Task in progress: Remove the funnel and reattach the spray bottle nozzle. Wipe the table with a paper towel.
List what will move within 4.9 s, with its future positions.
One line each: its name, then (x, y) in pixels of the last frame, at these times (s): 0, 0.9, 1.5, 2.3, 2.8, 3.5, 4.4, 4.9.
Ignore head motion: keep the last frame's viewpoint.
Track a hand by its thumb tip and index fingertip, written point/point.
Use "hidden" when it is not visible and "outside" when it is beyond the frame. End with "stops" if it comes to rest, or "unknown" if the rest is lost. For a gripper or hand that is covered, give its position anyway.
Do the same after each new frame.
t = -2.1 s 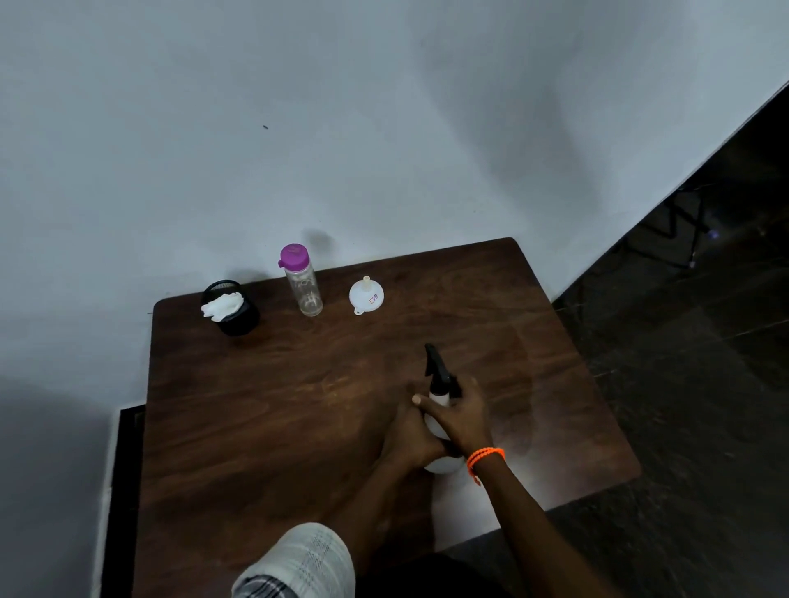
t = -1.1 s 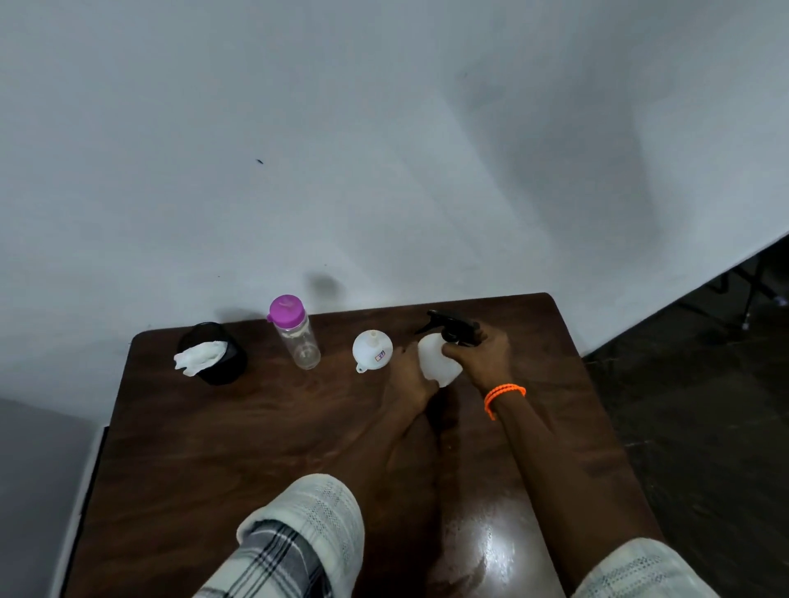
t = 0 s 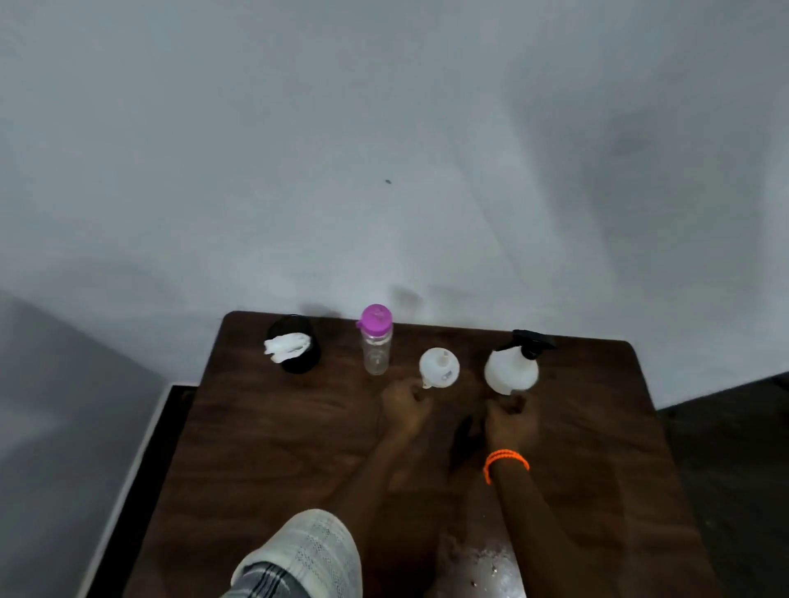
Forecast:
white paper towel: hidden (287, 351) (297, 359) (291, 410) (258, 436) (252, 397) (192, 533) (273, 579)
left hand: (430, 399)/(425, 391) (281, 358)/(281, 363) (288, 356)/(285, 365) (270, 404)/(275, 391) (225, 452)/(217, 430) (241, 430)/(243, 401) (185, 597)/(183, 554) outside
right hand: (491, 404)/(505, 394) (292, 357)/(294, 367) (300, 370)/(294, 366) (323, 413)/(316, 409) (281, 450)/(297, 418) (253, 435)/(260, 409) (212, 593)/(212, 552) outside/(286, 588)

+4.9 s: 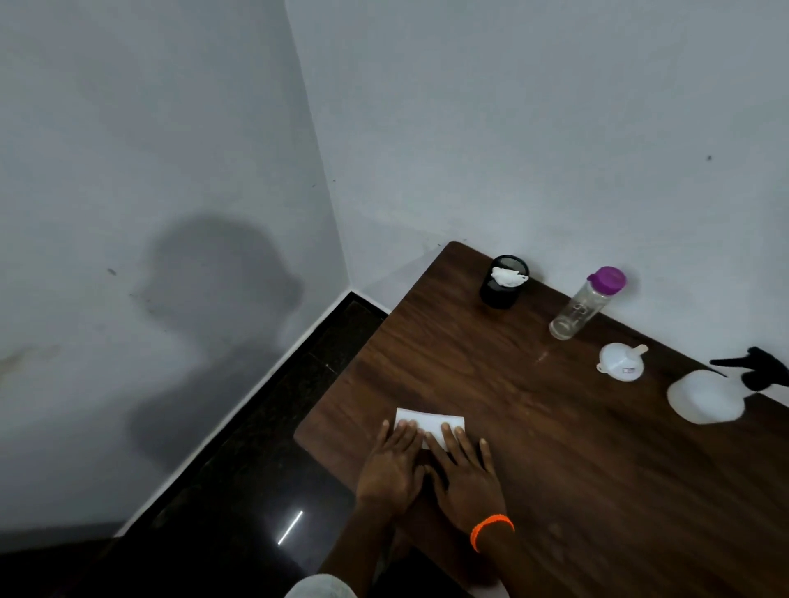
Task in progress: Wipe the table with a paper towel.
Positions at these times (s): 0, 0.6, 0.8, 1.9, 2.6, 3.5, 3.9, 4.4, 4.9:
white paper towel: (430, 428) (482, 367) (496, 339) (518, 437) (556, 489) (661, 417) (692, 468) (625, 521) outside
left hand: (426, 468)/(420, 440) (472, 394)/(468, 380) (493, 351)/(489, 337) (502, 465)/(505, 440) (537, 525)/(535, 496) (646, 439)/(647, 414) (668, 480)/(671, 461) (583, 538)/(594, 517) outside/(616, 597)
right hand: (430, 477)/(430, 444) (476, 405)/(479, 381) (488, 375)/(492, 355) (505, 481)/(517, 449) (550, 534)/(559, 500) (655, 441)/(662, 424) (673, 492)/(687, 476) (603, 555)/(621, 532) outside

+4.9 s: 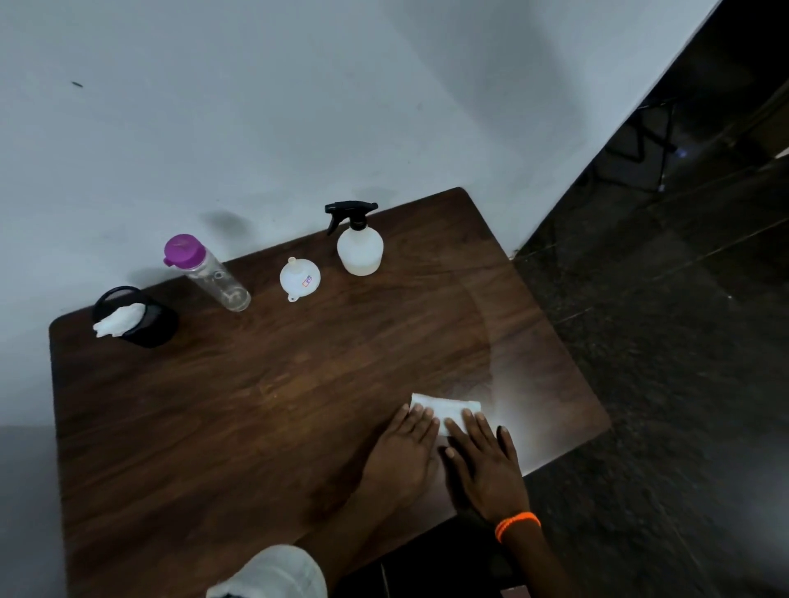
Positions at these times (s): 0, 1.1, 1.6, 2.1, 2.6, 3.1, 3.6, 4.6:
white paper towel: (445, 413) (442, 263) (489, 329) (459, 409) (344, 435) (194, 501) (118, 595) (310, 519)
left hand: (433, 464)/(426, 436) (444, 290)/(433, 266) (478, 360)/(480, 328) (435, 435)/(448, 400) (315, 481)/(332, 439) (184, 567)/(189, 525) outside outside/(297, 554)
right hand: (452, 451)/(450, 421) (455, 281)/(450, 267) (495, 362)/(496, 338) (446, 452)/(464, 421) (341, 488)/(353, 445) (214, 554)/(214, 507) outside/(155, 592) (347, 566)/(331, 528)

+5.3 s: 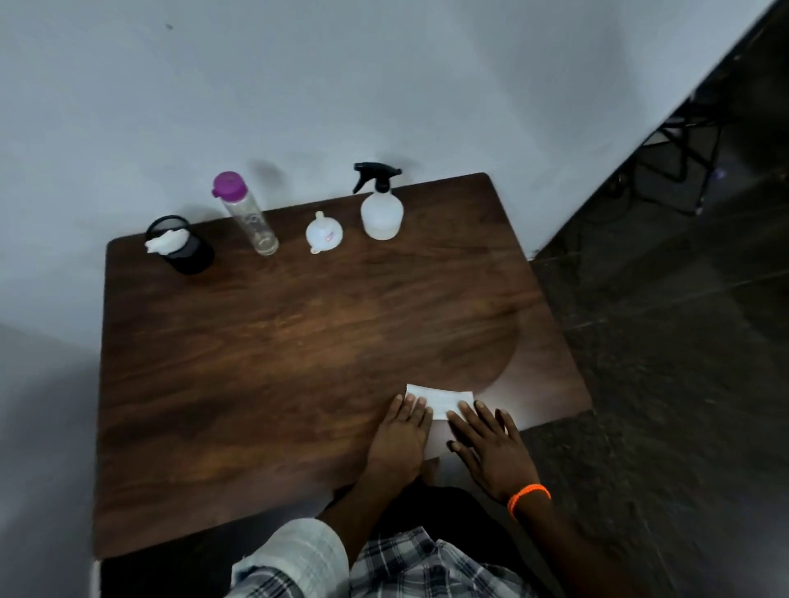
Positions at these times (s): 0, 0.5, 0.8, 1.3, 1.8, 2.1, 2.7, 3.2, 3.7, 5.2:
white paper towel: (440, 402) (503, 363) (498, 326) (423, 343) (381, 304) (331, 282) (273, 265) (251, 267) (218, 299) (265, 331)
left hand: (427, 444)/(429, 400) (485, 390)/(489, 358) (486, 350)/(486, 325) (410, 383)/(410, 372) (373, 328)/(373, 304) (321, 306)/(321, 282) (270, 293)/(266, 269) (253, 292)/(246, 271) (216, 328)/(215, 314) (263, 335)/(260, 323)
right hand: (457, 448)/(453, 418) (516, 400)/(512, 378) (508, 352)/(507, 332) (430, 382)/(433, 360) (386, 325)/(397, 310) (331, 299)/(342, 283) (276, 281)/(285, 265) (248, 282)/(263, 266) (228, 322)/(233, 300) (282, 341)/(263, 326)

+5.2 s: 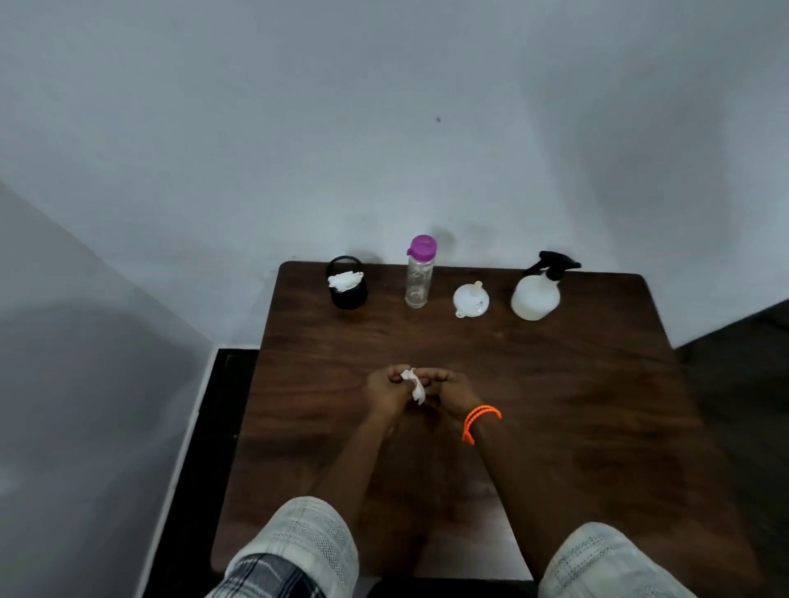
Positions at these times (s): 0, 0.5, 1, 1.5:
white paper towel: (415, 386) (558, 375) (763, 413) outside
left hand: (413, 390)/(416, 378) (557, 376)/(560, 370) (755, 412)/(752, 410) outside
right hand: (427, 400)/(413, 381) (563, 384)/(564, 365) (757, 435)/(768, 416) outside

